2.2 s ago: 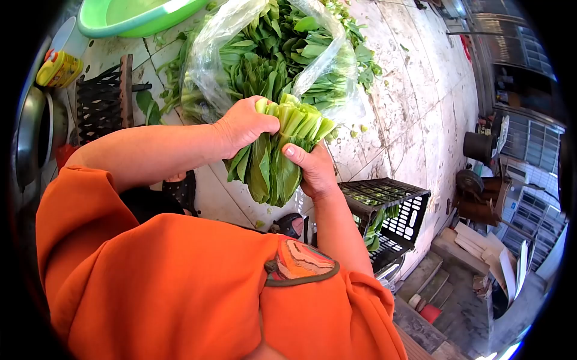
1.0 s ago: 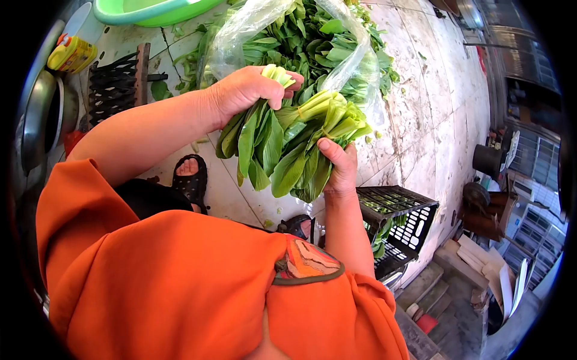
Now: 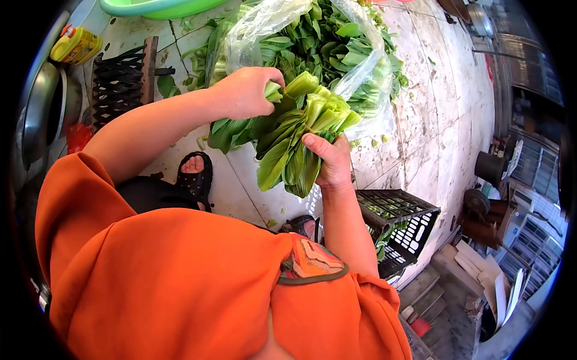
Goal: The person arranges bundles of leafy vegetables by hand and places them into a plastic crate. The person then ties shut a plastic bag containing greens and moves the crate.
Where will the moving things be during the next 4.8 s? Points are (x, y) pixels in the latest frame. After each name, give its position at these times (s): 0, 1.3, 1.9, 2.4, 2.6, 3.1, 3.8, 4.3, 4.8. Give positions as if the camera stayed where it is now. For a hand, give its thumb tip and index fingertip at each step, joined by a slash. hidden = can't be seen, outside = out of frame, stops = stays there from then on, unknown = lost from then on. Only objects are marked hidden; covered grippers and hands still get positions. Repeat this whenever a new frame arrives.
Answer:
clear plastic bag of greens: (305, 52) (305, 52) (305, 52) (300, 66) (298, 67) (300, 64) (302, 66) (294, 55) (298, 65)
large bunch of bok choy: (307, 135) (311, 146) (310, 151) (326, 157) (349, 148) (338, 142) (326, 156) (278, 81) (245, 84)
small bunch of bok choy: (242, 119) (243, 159) (199, 64) (173, 75) (181, 90) (183, 95) (189, 106) (179, 106) (178, 106)
left hand: (268, 109)/(277, 89) (270, 156)/(289, 137) (232, 87)/(263, 72) (196, 85)/(211, 70) (180, 95)/(204, 73) (215, 69)/(209, 44) (203, 62)/(219, 44) (189, 74)/(208, 51) (183, 76)/(200, 48)
right hand: (305, 137)/(309, 109) (301, 147)/(307, 118) (309, 153)/(306, 123) (326, 164)/(324, 124) (341, 162)/(345, 116) (336, 149)/(337, 112) (321, 166)/(324, 123) (279, 93)/(284, 42) (238, 87)/(232, 64)

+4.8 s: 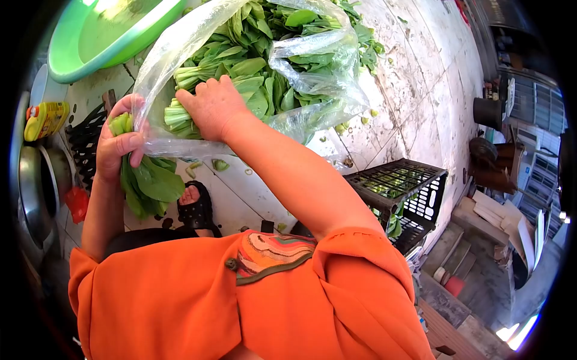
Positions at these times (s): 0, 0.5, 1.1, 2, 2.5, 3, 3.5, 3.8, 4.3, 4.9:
clear plastic bag of greens: (251, 76) (250, 70) (253, 64) (253, 63) (255, 66) (250, 67) (245, 62) (239, 60) stops
large bunch of bok choy: (207, 110) (204, 101) (204, 103) (211, 103) (226, 104) stops
small bunch of bok choy: (144, 166) (147, 161) (152, 161) (147, 153) (151, 155) (155, 154) (107, 141) (198, 194) (281, 210) (295, 204)
left hand: (137, 139)/(145, 99) (137, 134)/(145, 94) (143, 125)/(150, 90) (141, 120)/(148, 83) (147, 119)/(152, 88) (153, 105)/(153, 83) (107, 89)/(106, 70) (242, 137)/(211, 59) (306, 178)/(290, 139) (319, 175)/(306, 141)
right hand: (201, 116)/(188, 95) (199, 110)/(188, 91) (196, 118)/(180, 89) (216, 110)/(188, 86) (232, 128)/(216, 95) (325, 112)/(329, 80) (422, 202)/(426, 195) (400, 207)/(411, 200) (387, 196)/(396, 188) (388, 196)/(399, 188)

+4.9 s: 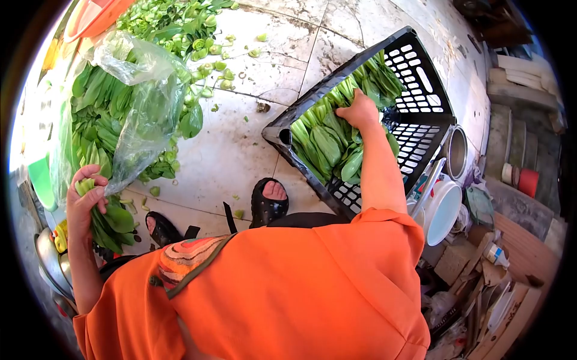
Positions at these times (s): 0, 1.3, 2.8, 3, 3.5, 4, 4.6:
small bunch of bok choy: (106, 216) (143, 127) hidden hidden hidden hidden hidden
bunch of bok choy: (356, 108) (208, 77) (59, 143) (73, 132) (82, 129) (71, 131) (71, 131)
left hand: (100, 187)/(96, 166) (171, 137)/(152, 33) (41, 175)/(43, 174) (41, 175)/(41, 175) (43, 178)/(41, 178) (47, 179)/(45, 172) (40, 183)/(32, 171)
right hand: (339, 113)/(355, 93) (202, 143)/(232, 59) (60, 149)/(56, 149) (76, 139)/(63, 140) (81, 139)/(69, 133) (69, 139)/(55, 132) (351, 104)/(361, 94)

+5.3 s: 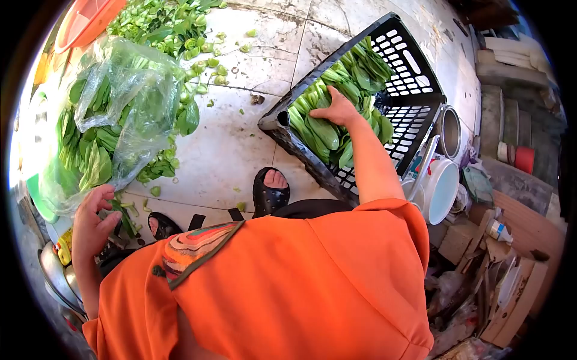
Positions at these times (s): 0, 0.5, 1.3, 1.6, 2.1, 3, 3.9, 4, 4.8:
thick bunch of bok choy: (325, 117) (322, 120) (327, 117) (325, 116) (328, 119) (326, 111) (347, 74) (256, 99) (210, 139)
single bok choy stalk: hidden hidden hidden hidden hidden hidden hidden (382, 132) (355, 138)
left hand: (113, 218)/(108, 189) (120, 206)/(118, 175) (119, 209)/(115, 183) (117, 211)/(114, 186) (117, 212)/(115, 187) (122, 219)/(119, 187) (152, 210)/(130, 127) (192, 202)/(176, 78) (188, 121)/(230, 111)
right hand: (312, 114)/(331, 87) (307, 122)/(326, 90) (310, 117)/(329, 86) (307, 121)/(331, 87) (306, 120)/(330, 87) (315, 114)/(334, 89) (320, 105)/(345, 53) (255, 146)/(264, 63) (360, 104)/(373, 110)

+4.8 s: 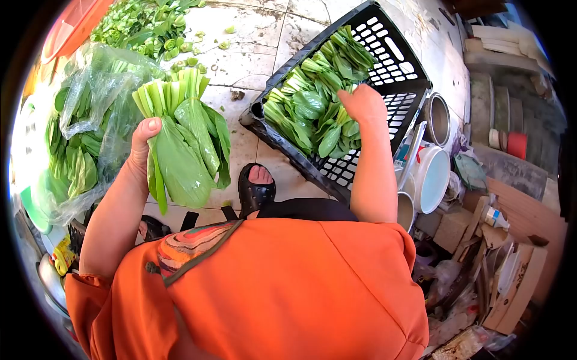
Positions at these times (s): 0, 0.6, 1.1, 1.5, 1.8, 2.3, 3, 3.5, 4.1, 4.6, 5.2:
thick bunch of bok choy: (182, 135) (157, 136) (91, 155) (74, 165) (59, 166) (43, 172) (68, 164) (72, 159) (63, 158) stops
single bok choy stalk: (338, 128) (344, 113) (93, 132) hidden hidden hidden hidden hidden hidden hidden hidden
left hand: (158, 118)/(202, 106) (140, 133)/(168, 96) (64, 159)/(83, 103) (50, 167)/(56, 137) (37, 182)/(41, 149) (32, 211)/(24, 201) (37, 192)/(39, 187) (31, 182)/(33, 175) unknown
right hand: (341, 92)/(354, 99) (351, 107)/(356, 102) (68, 110)/(80, 73) (52, 200)/(63, 134) (51, 199)/(48, 146) (49, 174)/(27, 176) (77, 171)/(57, 175) (76, 165)/(57, 169) (190, 41)/(193, 25) (362, 107)/(368, 108) (351, 98)/(361, 101)

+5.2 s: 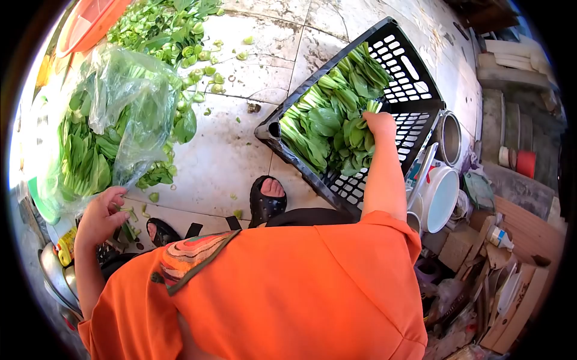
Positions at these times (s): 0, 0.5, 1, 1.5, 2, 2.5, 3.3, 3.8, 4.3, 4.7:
clear plastic bag of greens: (113, 126) (113, 126) (113, 126) (113, 126) (113, 126) (113, 126) (117, 123) (90, 130) (102, 130) (114, 124)
bunch of bok choy: (368, 68) (368, 68) (368, 68) (366, 65) (364, 66) (401, 74) (65, 146) (64, 117) (94, 115) (68, 111)
left hand: (124, 219)/(121, 193) (127, 213)/(122, 191) (130, 221)/(124, 204) (126, 211)/(122, 192) (117, 189)/(116, 163) (86, 151)/(87, 124) (63, 102)/(64, 96) (32, 102)/(37, 100) (41, 107)/(46, 101) (51, 110)/(57, 104)
right hand: (365, 117)/(375, 120) (334, 95)/(340, 85) (345, 87)/(357, 85) (349, 76)/(369, 52) (356, 75)/(369, 53) (384, 80)/(393, 63) (65, 179)/(65, 142) (59, 123)/(71, 98) (81, 119)/(86, 94) (67, 124)/(76, 81)

